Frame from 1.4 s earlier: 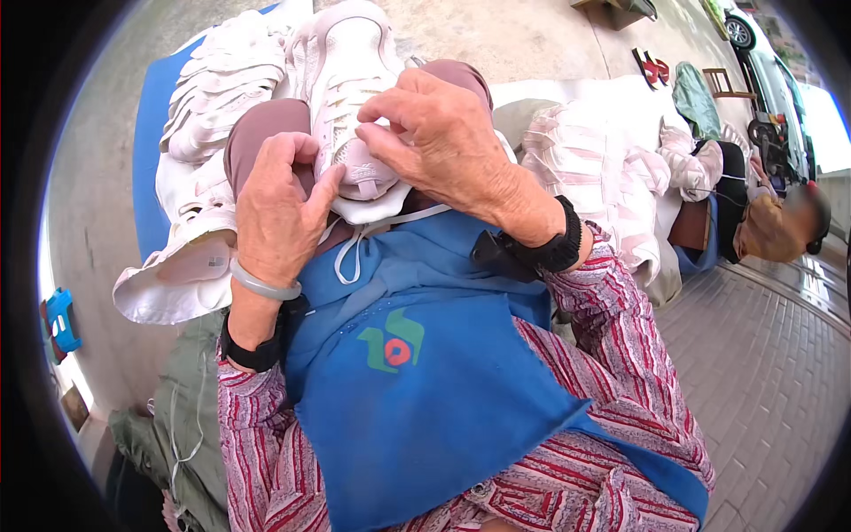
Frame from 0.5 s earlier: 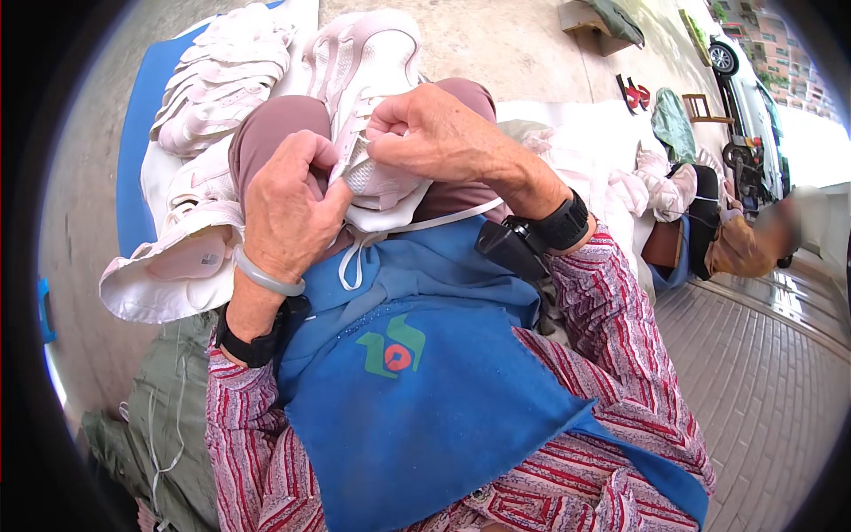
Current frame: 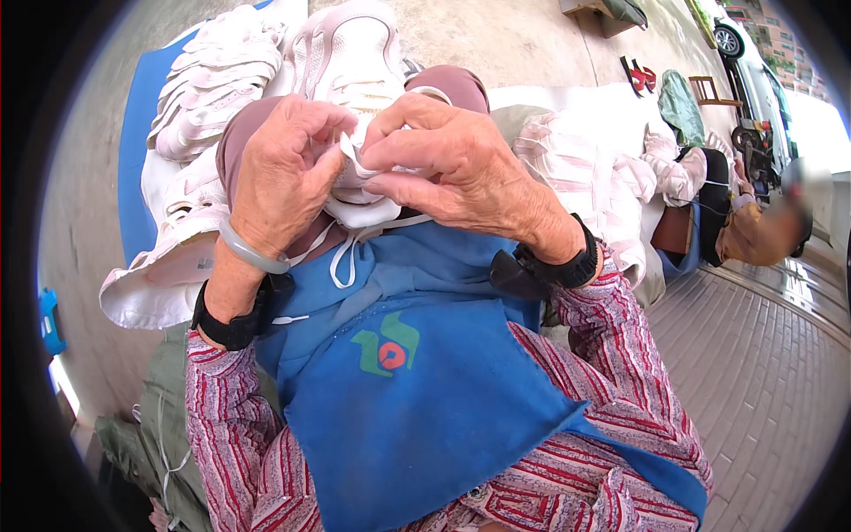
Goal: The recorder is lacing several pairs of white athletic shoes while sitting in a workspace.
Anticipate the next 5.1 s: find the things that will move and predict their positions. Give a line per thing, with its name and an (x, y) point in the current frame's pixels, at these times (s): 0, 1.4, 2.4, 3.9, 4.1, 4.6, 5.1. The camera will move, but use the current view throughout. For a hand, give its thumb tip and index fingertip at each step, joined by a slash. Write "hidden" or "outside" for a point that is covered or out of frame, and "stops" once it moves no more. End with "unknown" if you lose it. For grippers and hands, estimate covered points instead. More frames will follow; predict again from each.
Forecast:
white and pink shoe upper: (359, 104) (374, 121) stops
white shoelace: (356, 133) (370, 116) (384, 111) (353, 121) (358, 121) (367, 119) (361, 127)
left hand: (335, 148)/(345, 124) (328, 117)/(321, 131) (335, 135)/(314, 123) unknown
right hand: (377, 183)/(374, 167) (434, 135)/(432, 101) (564, 129)/(564, 122) (450, 147)/(438, 132) (453, 149)/(449, 134) (437, 131)/(433, 121) (423, 126)/(423, 119)

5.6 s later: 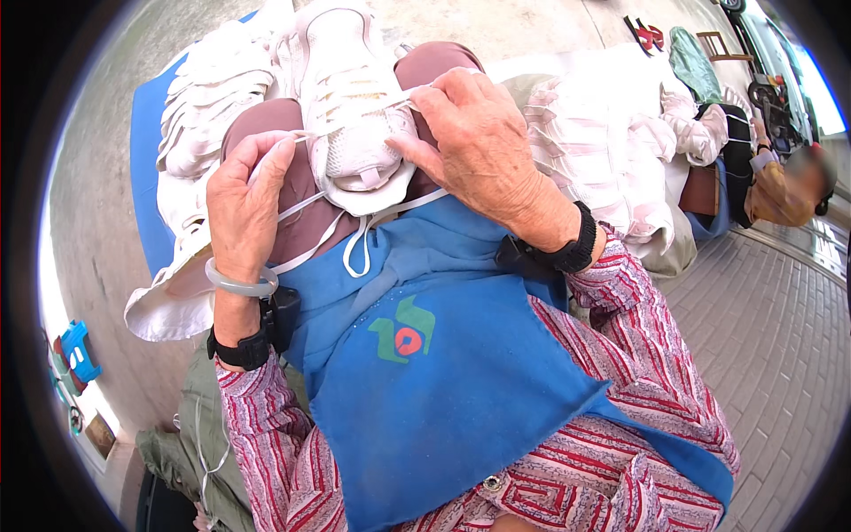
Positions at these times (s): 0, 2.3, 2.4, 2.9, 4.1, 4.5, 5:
white and pink shoe upper: (350, 113) (344, 98) (349, 93) (358, 97) (354, 112) stops
white shoelace: (348, 114) (357, 104) (360, 101) (366, 107) (367, 114) (360, 123) (359, 116)
left hand: (289, 142)/(293, 136) (316, 137)/(316, 130) (318, 142)/(316, 131) (339, 158)/(376, 183) (315, 179)/(334, 210) (244, 213)/(252, 239) (202, 199)/(219, 234)
right hand: (406, 139)/(425, 108) (337, 140)/(345, 139) (340, 140)/(350, 140) (412, 261)/(411, 254) (437, 179)/(442, 197) (441, 139)/(443, 129) (433, 117)/(429, 108)

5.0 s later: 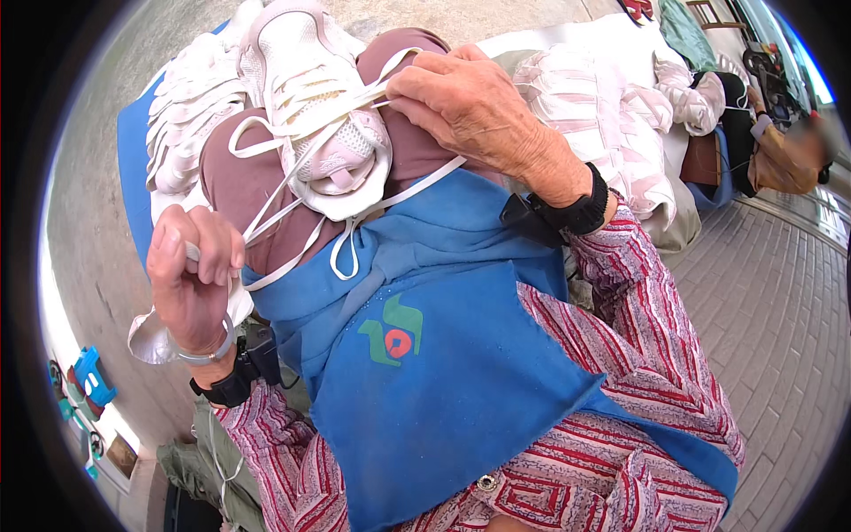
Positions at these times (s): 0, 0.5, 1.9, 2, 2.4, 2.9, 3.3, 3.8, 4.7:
white and pink shoe upper: (319, 113) (319, 113) (320, 113) (320, 111) (317, 123) (309, 121) (311, 118) (289, 121) (311, 106)
white shoelace: (319, 117) (322, 113) (314, 119) (315, 117) (311, 122) (304, 116) (315, 111) (304, 109) (312, 123)
left hand: (174, 227)/(196, 258) (231, 212)/(224, 223) (267, 169)/(264, 162) (268, 167)/(267, 165) (277, 168)/(273, 164) (277, 153)/(270, 154) (273, 156)/(265, 158) (285, 162)/(281, 155) (371, 211)/(360, 177)
right hand: (402, 105)/(397, 97) (397, 114)/(392, 104) (386, 131)/(370, 105) (387, 136)/(373, 113) (378, 144)/(367, 124) (328, 136)/(331, 112) (328, 173)/(333, 160) (314, 161)/(308, 148) (369, 76)/(374, 47)

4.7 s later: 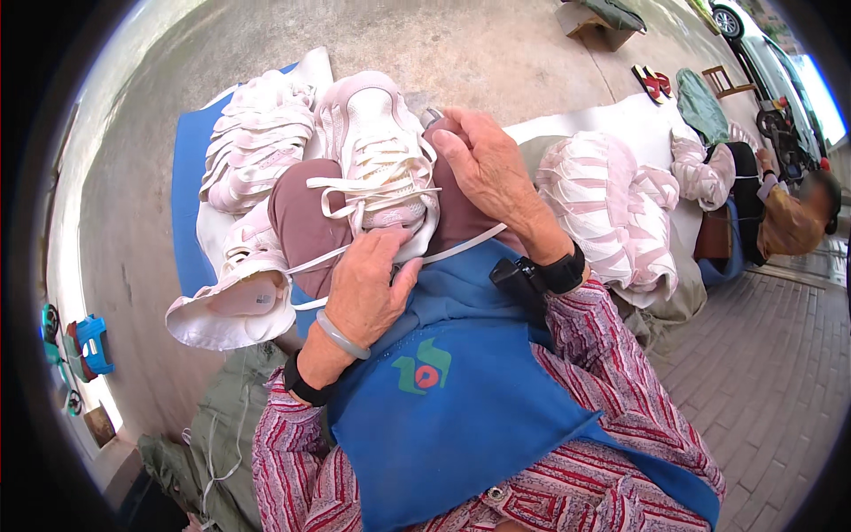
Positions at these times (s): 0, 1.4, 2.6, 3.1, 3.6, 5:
white and pink shoe upper: (382, 170) (239, 299) (243, 315) (242, 302) stops
white shoelace: (376, 184) (241, 251) hidden hidden hidden hidden
white and pink shoe upper: hidden (365, 167) (375, 175) (377, 166) (375, 153) (376, 171)
white shoelace: (445, 253) (445, 253) (445, 253) (445, 253) (445, 253) (391, 270)
left hand: (413, 264)/(409, 235) (216, 328)/(231, 312) (221, 282)/(207, 267) (359, 215)/(357, 152) (366, 205)/(386, 156) (296, 232)/(294, 204)
right hand: (426, 154)/(430, 129) (387, 174)/(389, 146) (399, 165)/(409, 156) (390, 174)/(401, 158) (392, 177)/(403, 162) (432, 269)/(433, 262)

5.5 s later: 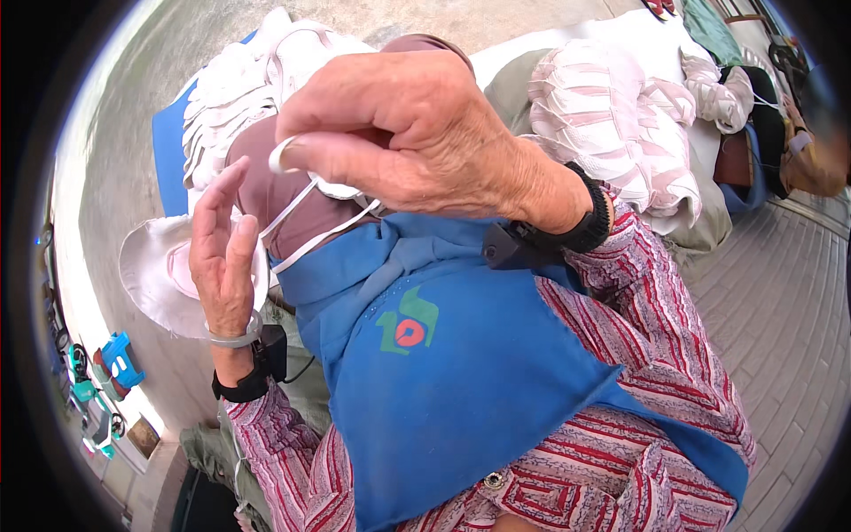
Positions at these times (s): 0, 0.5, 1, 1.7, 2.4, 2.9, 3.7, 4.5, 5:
white and pink shoe upper: (312, 60) (312, 60) (312, 60) (312, 60) (312, 60) (312, 60) (295, 105) (316, 101) (326, 100)
white shoelace: (326, 199) (129, 168) (345, 254) (362, 249) (357, 255) (343, 268) (323, 292) stops
left hand: (254, 222)/(251, 190) (93, 333)/(115, 364) (343, 387)/(306, 369) (282, 248)/(270, 237) (293, 291)/(288, 291) (338, 282)/(337, 265) (190, 234)/(195, 204) (300, 98)/(285, 93) (301, 93)/(292, 88)
right hand: (304, 166)/(311, 155) outside (402, 117)/(390, 96) (407, 140)/(414, 135) (422, 140)/(414, 133) (318, 250)/(334, 253) (324, 86)/(324, 82) (329, 70)/(330, 64) (328, 67)/(328, 67)

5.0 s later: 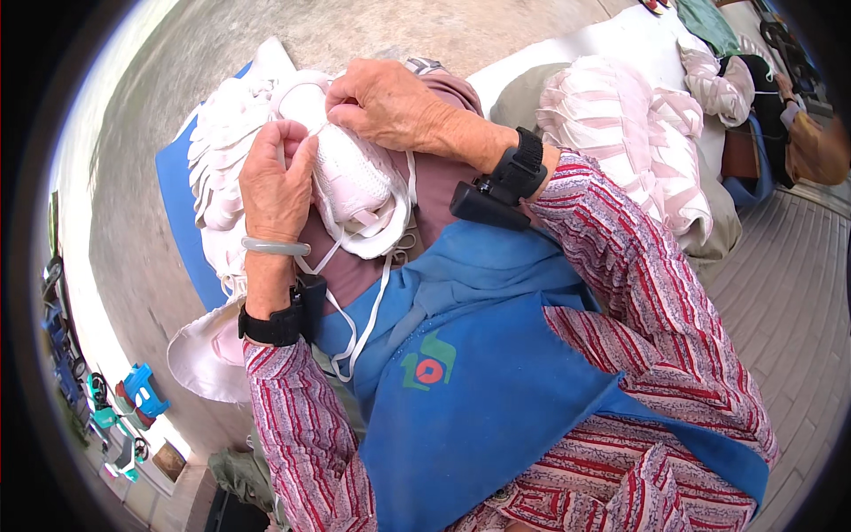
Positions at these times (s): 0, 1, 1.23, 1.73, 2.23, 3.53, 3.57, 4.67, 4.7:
right hand: (339, 115)/(338, 113) (331, 120)/(337, 116) (328, 118)/(335, 114) (319, 127)/(321, 120) (320, 128)/(312, 118) (328, 128)/(326, 111) (328, 127)/(327, 110) (345, 129)/(348, 111) (343, 130)/(346, 112)

